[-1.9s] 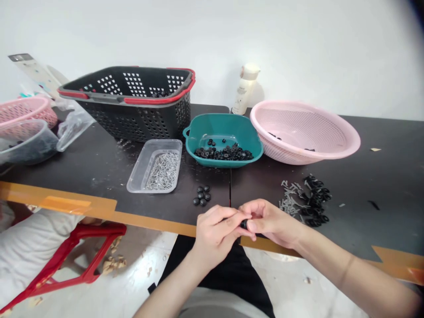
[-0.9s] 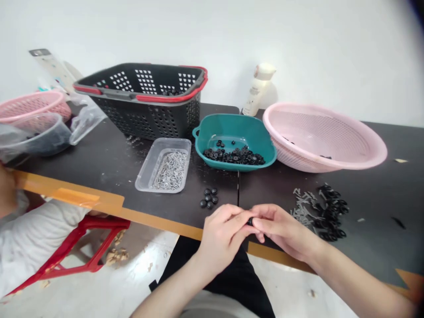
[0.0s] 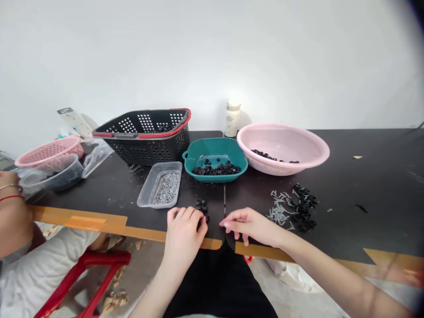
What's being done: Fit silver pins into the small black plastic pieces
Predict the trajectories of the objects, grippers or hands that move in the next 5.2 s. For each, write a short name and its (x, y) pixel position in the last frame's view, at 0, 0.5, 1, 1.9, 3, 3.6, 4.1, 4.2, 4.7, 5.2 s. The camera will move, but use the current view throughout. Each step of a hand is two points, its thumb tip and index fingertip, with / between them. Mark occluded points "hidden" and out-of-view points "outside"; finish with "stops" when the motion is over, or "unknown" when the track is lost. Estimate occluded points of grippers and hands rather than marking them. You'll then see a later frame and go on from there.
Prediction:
small round black plastic piece: (206, 219) (212, 223) (212, 234) (227, 270) (211, 214) (210, 216) (210, 216) (210, 216) hidden hidden
left hand: (202, 217)/(203, 221) (206, 226)/(209, 222) (209, 237)/(215, 227) (231, 286)/(226, 255) (191, 197)/(193, 189) (211, 162)/(210, 157) (220, 151)/(220, 144) (237, 166)/(235, 168) (241, 224)/(243, 221) (240, 227)/(242, 223)
right hand: (223, 225)/(220, 228) (215, 228)/(207, 221) (214, 232)/(214, 241) (233, 285)/(219, 270) (212, 217)/(213, 219) (241, 218)/(237, 218) (314, 191)/(307, 186) (304, 192)/(299, 190) (290, 193)/(287, 196) (283, 194)/(281, 195)

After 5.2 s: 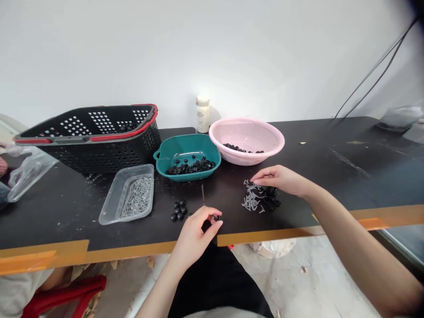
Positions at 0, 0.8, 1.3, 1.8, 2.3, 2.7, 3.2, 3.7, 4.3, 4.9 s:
small round black plastic piece: (217, 218) (209, 211) (208, 212) (203, 208) (204, 209) (205, 209) (203, 210) (205, 211) (201, 212) (202, 214)
silver pin: (252, 183) (211, 206) (209, 210) (205, 207) (207, 208) (207, 208) hidden hidden hidden hidden
black plastic cap: hidden hidden hidden hidden hidden (253, 197) (208, 206) (208, 209) (204, 210) (204, 211)
left hand: (219, 222)/(221, 217) (210, 215)/(209, 209) (207, 215)/(207, 210) (205, 209)/(203, 205) (207, 211)/(205, 207) (207, 212)/(206, 207) (205, 213)/(202, 209) (207, 215)/(206, 211) (205, 216)/(201, 211) (205, 217)/(202, 211)
right hand: (254, 183)/(252, 184) (214, 206)/(217, 200) (213, 211)/(212, 214) (265, 199)/(263, 194) (267, 201)/(263, 197) (253, 202)/(253, 198) (209, 212)/(200, 205) (211, 215)/(205, 205) (209, 216)/(206, 207) (208, 216)/(215, 205)

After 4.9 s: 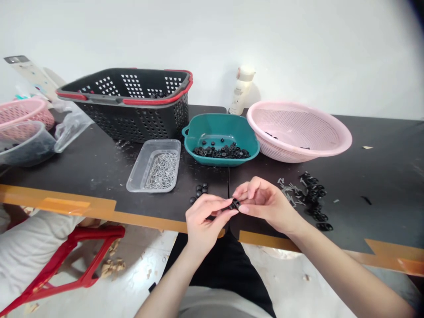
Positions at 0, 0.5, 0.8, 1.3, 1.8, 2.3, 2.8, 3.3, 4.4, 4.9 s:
small round black plastic piece: (233, 206) (232, 205) (231, 207) (234, 208) (233, 205) (232, 208) (236, 213) (237, 214) (235, 214) hidden
black plastic cap: (236, 204) (236, 204) (233, 206) (237, 207) (235, 205) (234, 207) (238, 213) (239, 214) (237, 214) hidden
left hand: (235, 210)/(234, 203) (235, 209)/(233, 203) (240, 213)/(234, 201) (242, 213)/(238, 200) (233, 206)/(236, 196) (233, 208)/(235, 200) (242, 216)/(244, 206) (241, 217)/(245, 208) (243, 218)/(243, 207) (236, 218)/(236, 211)
right hand: (240, 210)/(251, 201) (240, 210)/(252, 203) (237, 211)/(245, 203) (240, 212)/(240, 201) (239, 208)/(232, 201) (236, 208)/(233, 215) (240, 214)/(238, 219) (242, 218)/(238, 219) (237, 214)/(243, 223) (231, 214)/(238, 218)

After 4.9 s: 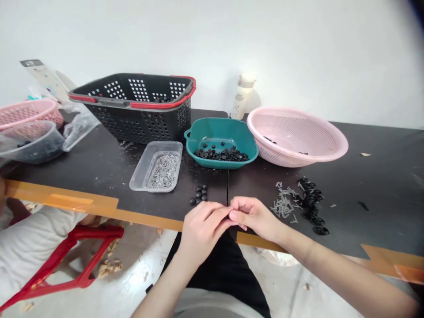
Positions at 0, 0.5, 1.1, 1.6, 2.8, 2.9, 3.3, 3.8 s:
left hand: (233, 219)/(234, 211) (229, 228)/(228, 221) (209, 211)/(212, 206) (217, 157)/(221, 154) (235, 146)/(233, 141) (255, 172)/(245, 176) (244, 211)/(246, 208) (245, 220)/(244, 212)
right hand: (229, 215)/(236, 219) (223, 228)/(234, 238) (221, 214)/(219, 215) (241, 210)/(234, 207) (301, 175)/(309, 177) (300, 176)/(308, 177) (302, 179)/(307, 176) (299, 177)/(301, 175)

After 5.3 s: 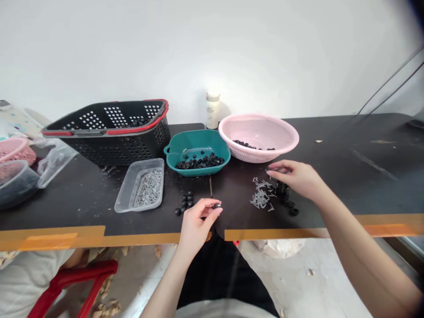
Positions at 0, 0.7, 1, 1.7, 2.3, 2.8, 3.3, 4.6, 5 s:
black plastic cap: hidden (236, 186) (215, 197) (212, 203) (211, 204) (211, 203) (211, 208) stops
left hand: (219, 209)/(220, 204) (214, 207)/(209, 199) (211, 208)/(207, 204) (213, 208)/(209, 208) (212, 208)/(208, 207) (213, 208)/(208, 206) (218, 211)/(205, 202) (218, 212)/(215, 202) (214, 210)/(218, 199)
right hand: (268, 174)/(268, 171) (236, 182)/(227, 180) (216, 200)/(215, 191) (216, 210)/(223, 201) (214, 212)/(221, 203) (214, 209)/(221, 202) (215, 210)/(217, 205) (215, 210)/(216, 206) (216, 211)/(213, 206)

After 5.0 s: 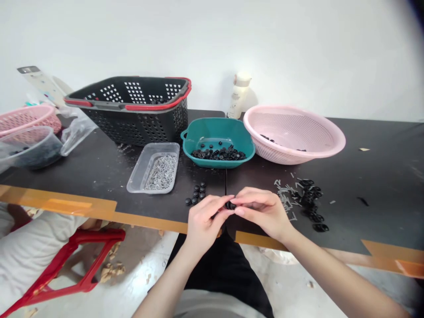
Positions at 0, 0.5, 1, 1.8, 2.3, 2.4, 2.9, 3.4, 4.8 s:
small round black plastic piece: (229, 205) (228, 205) (230, 209) (227, 208) (230, 213) (231, 214) (231, 217) (231, 220) hidden
black plastic cap: (231, 205) (230, 204) (233, 209) (229, 208) (233, 212) (233, 213) (234, 217) (233, 220) hidden
left hand: (230, 209)/(236, 198) (229, 207)/(234, 198) (232, 209)/(236, 202) (230, 210)/(231, 199) (230, 212)/(236, 205) (232, 215)/(237, 206) (233, 216)/(242, 211) (236, 220)/(244, 210) (232, 251)/(230, 235)
right hand: (234, 211)/(232, 204) (233, 209)/(233, 202) (235, 209)/(235, 221) (232, 210)/(233, 206) (236, 213)/(224, 215) (237, 216)/(228, 220) (235, 223)/(231, 224) (233, 221)/(236, 224) (230, 252)/(233, 259)

